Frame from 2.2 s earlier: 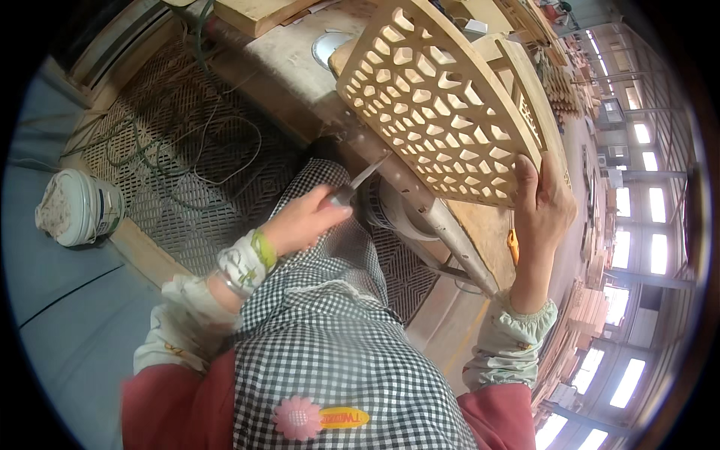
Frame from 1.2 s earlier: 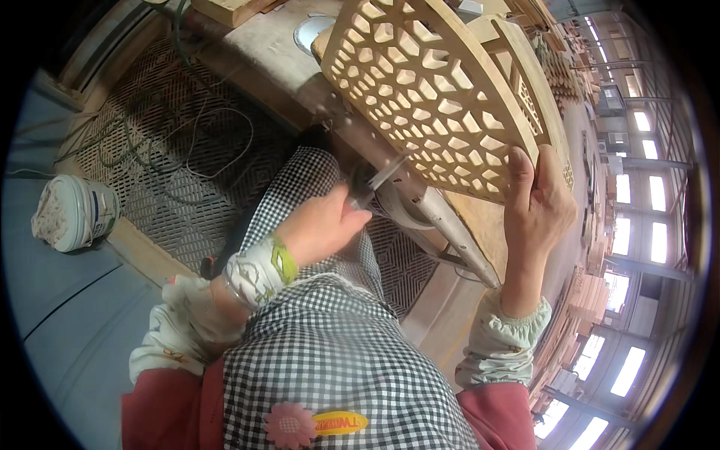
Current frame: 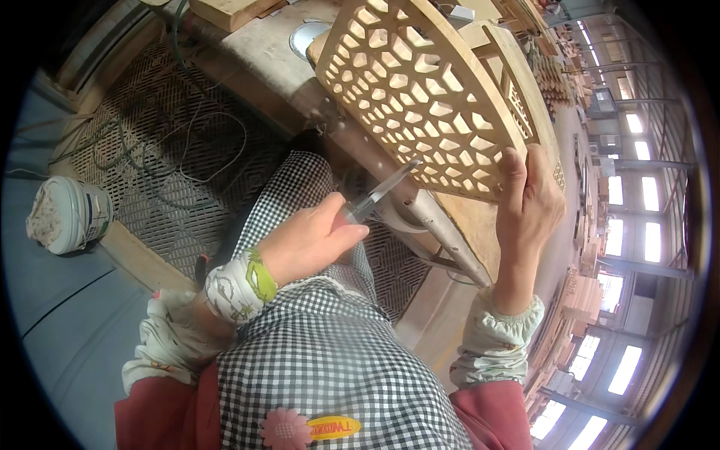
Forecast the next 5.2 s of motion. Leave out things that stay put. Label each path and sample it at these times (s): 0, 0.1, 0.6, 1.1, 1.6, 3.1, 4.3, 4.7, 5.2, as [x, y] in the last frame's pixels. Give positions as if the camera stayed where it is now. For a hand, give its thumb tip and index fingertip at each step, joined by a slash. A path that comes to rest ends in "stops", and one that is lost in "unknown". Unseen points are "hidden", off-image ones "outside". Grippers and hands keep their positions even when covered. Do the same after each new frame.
wooden lattice panel with polygon cutouts: [417, 98] [419, 98] [419, 100] [417, 96] [417, 96] [417, 99] [394, 89] [405, 78] [402, 85]
pneumatic file tool with red and gray handle: [358, 210] [363, 201] [381, 187] [383, 216] [394, 198] [383, 229] [393, 199] [382, 212] [402, 206]
left hand: [361, 230]/[342, 222] [367, 220]/[346, 211] [383, 208]/[360, 194] [383, 242]/[356, 229] [395, 226]/[364, 211] [386, 262]/[364, 241] [390, 236]/[359, 211] [381, 247]/[347, 226] [401, 240]/[370, 218]
right hand: [507, 145]/[519, 176] [506, 148]/[517, 179] [501, 154]/[515, 183] [501, 156]/[514, 185] [491, 163]/[510, 189] [504, 194]/[517, 185] [482, 184]/[497, 179] [511, 176]/[506, 166] [501, 182]/[502, 173]

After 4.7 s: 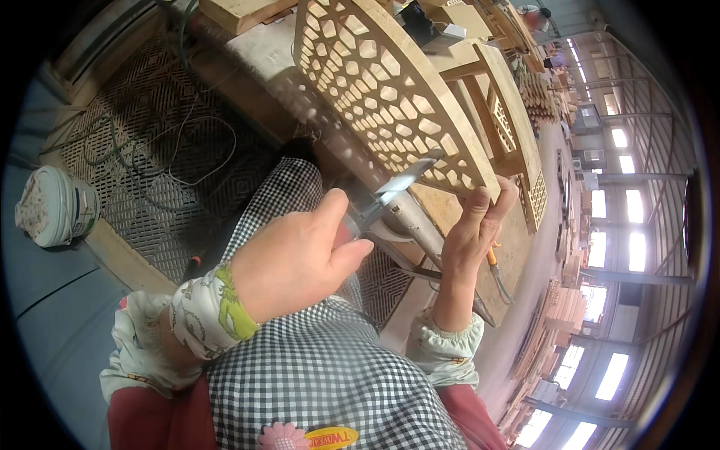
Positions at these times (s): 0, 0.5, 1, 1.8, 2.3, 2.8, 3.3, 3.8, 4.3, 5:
pneumatic file tool with red and gray handle: [362, 216] [381, 212] [378, 210] [373, 196] [367, 199] [362, 193] [364, 189] [360, 192] [347, 195] [349, 191]
left hand: [361, 248]/[330, 228] [379, 243]/[352, 222] [377, 241]/[346, 225] [375, 219]/[347, 204] [368, 221]/[341, 212] [366, 211]/[344, 203] [365, 208]/[340, 200] [357, 212]/[335, 200] [353, 209]/[332, 208] [352, 205]/[329, 199]
right hand: [484, 186]/[480, 178] [474, 191]/[476, 183] [477, 187]/[479, 185] [480, 186]/[481, 179] [485, 178]/[483, 179] [490, 169]/[484, 168] [489, 168]/[485, 168] [495, 164]/[486, 163] [496, 163]/[486, 160] [490, 167]/[488, 164]

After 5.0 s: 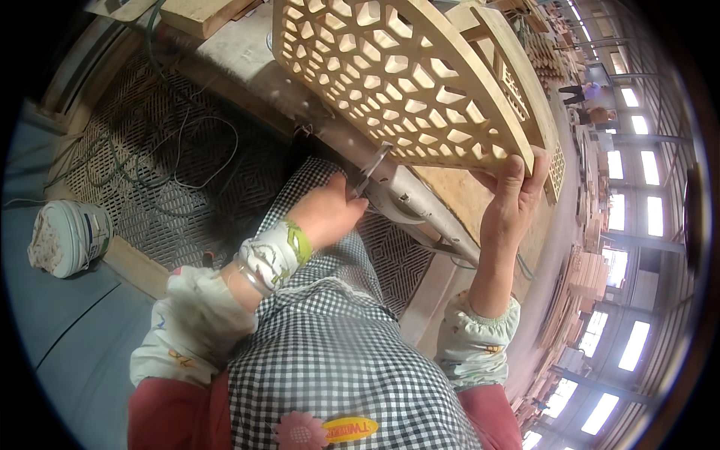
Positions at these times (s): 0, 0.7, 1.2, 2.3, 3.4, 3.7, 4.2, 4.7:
wooden lattice panel with polygon cutouts: [398, 81] [392, 81] [391, 84] [395, 80] [418, 86] [417, 83] [407, 74] [404, 72]
pneumatic file tool with red and gray handle: [358, 183] [373, 219] [382, 206] [380, 246] [378, 219] [356, 242] [355, 203] [378, 183]
left hand: [362, 199]/[337, 193] [374, 240]/[355, 238] [383, 208]/[378, 231] [374, 253]/[370, 274] [371, 226]/[373, 241] [349, 271]/[354, 246] [355, 214]/[357, 218] [372, 186]/[378, 204]
right hand: [513, 152]/[509, 146] [505, 159]/[507, 162] [503, 160]/[505, 165] [513, 163]/[505, 166] [466, 168]/[486, 175] [495, 149]/[504, 160] [505, 140]/[509, 155] [502, 141]/[503, 152]

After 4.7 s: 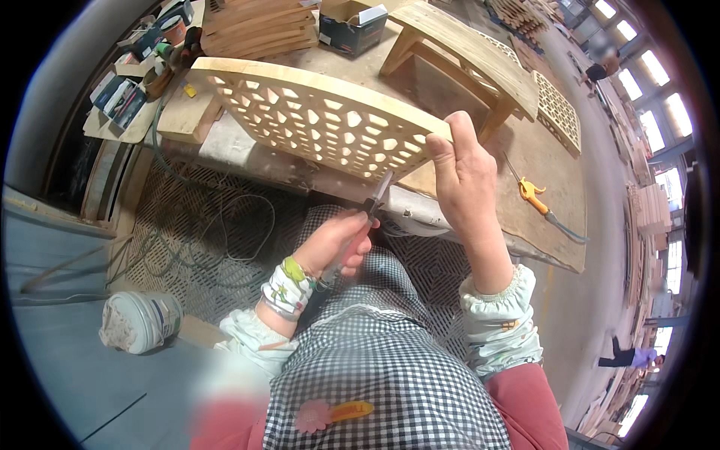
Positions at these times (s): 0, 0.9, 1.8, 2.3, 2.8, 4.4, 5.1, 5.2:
wooden lattice panel with polygon cutouts: [321, 123] [335, 116] [328, 120] [319, 123] [302, 164] [317, 141] [320, 137] [326, 129]
pneumatic file tool with red and gray handle: [368, 209] [370, 227] [284, 306] [251, 323] [310, 264] [327, 251] [339, 236] [341, 261]
left hand: [362, 214]/[376, 227] [384, 210]/[380, 222] [295, 328]/[286, 311] [268, 347]/[253, 318] [310, 294]/[314, 255] [336, 283]/[337, 255] [335, 253]/[353, 250] [340, 278]/[350, 262]
right hand: [426, 132]/[444, 139] [455, 121]/[457, 114] [430, 133]/[443, 140] [430, 134]/[439, 136] [410, 193]/[423, 182] [426, 167]/[443, 169] [439, 163]/[448, 159] [447, 151]/[454, 149]

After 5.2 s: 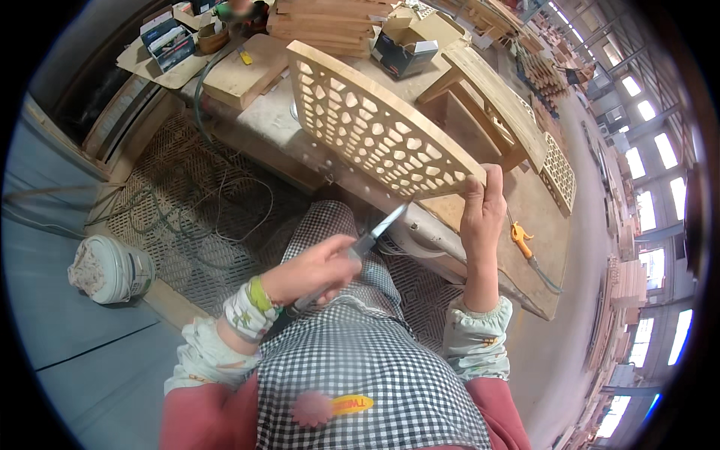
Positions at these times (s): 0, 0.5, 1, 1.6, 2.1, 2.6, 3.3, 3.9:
wooden lattice panel with polygon cutouts: [376, 132] [368, 132] [407, 137] [452, 151] [433, 143] [430, 142] [434, 149] [434, 151]
pneumatic file tool with red and gray handle: [359, 247] [373, 213] [339, 247] [317, 244] [364, 176] [378, 157] [364, 197] [376, 196]
left hand: [357, 261]/[363, 252] [374, 229]/[371, 217] [337, 275]/[345, 258] [319, 270]/[312, 245] [362, 206]/[348, 160] [369, 185]/[359, 147] [374, 221]/[359, 191] [378, 210]/[380, 200]
right hand: [470, 174]/[474, 175] [464, 187]/[468, 185] [505, 180]/[502, 176] [520, 183]/[533, 180] [475, 161]/[496, 184] [472, 154]/[494, 177] [478, 160]/[501, 182] [479, 167]/[503, 189]

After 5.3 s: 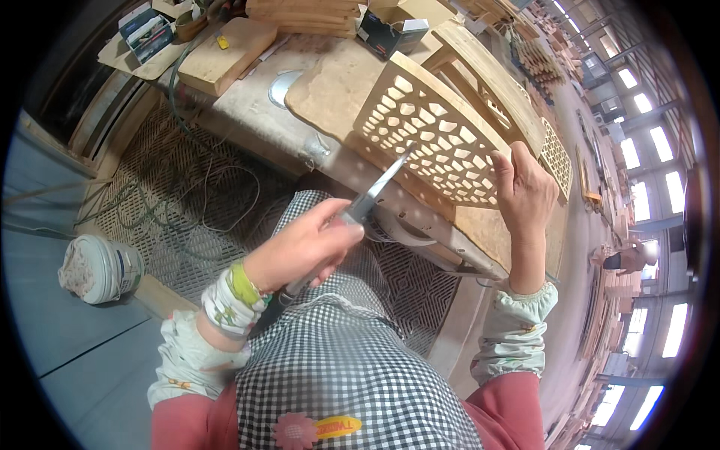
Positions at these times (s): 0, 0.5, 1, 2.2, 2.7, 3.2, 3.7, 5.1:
wooden lattice panel with polygon cutouts: [433, 137] [431, 140] [431, 134] [447, 124] [447, 124] [436, 126] [433, 124] [438, 132]
pneumatic file tool with red and gray handle: [358, 209] [366, 160] [367, 164] [382, 146] [367, 173] [371, 153] [373, 157] [345, 216]
left hand: [358, 224]/[361, 217] [366, 176]/[364, 178] [372, 179]/[354, 173] [382, 156]/[372, 171] [366, 178]/[366, 191] [373, 163]/[362, 176] [373, 162]/[371, 176] [350, 233]/[344, 238]
right hand: [493, 150]/[515, 174] [489, 156]/[513, 178] [485, 149]/[510, 174] [494, 130]/[515, 157] [498, 127]/[517, 153] [493, 131]/[514, 156] [493, 132]/[513, 156] [500, 141]/[520, 162]

